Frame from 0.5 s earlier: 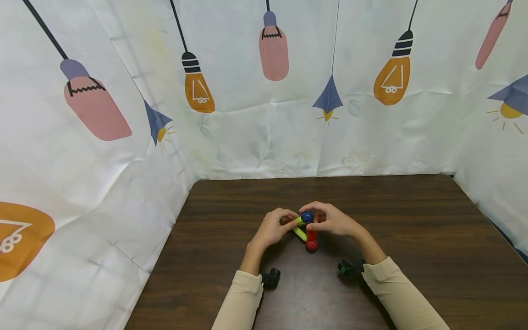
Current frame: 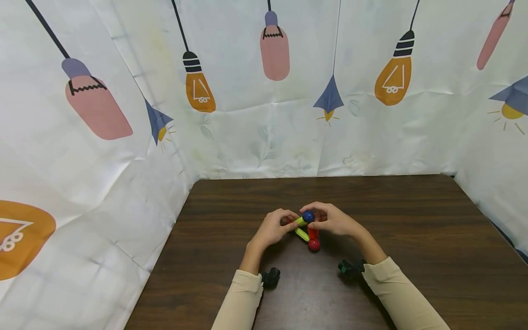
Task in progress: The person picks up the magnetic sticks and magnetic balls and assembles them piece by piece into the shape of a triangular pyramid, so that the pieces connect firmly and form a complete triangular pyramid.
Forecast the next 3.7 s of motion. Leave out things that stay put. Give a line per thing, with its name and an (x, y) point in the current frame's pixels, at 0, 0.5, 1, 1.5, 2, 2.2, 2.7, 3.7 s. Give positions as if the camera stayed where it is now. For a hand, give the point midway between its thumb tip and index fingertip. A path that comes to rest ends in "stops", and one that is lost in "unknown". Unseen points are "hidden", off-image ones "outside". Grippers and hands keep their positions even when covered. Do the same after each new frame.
magnetic stick-and-ball pyramid: (309, 229) (309, 229) (314, 219) (315, 218) (312, 217) (311, 215) stops
right hand: (298, 221) (299, 221) (307, 211) (318, 216) (315, 216) (314, 214) stops

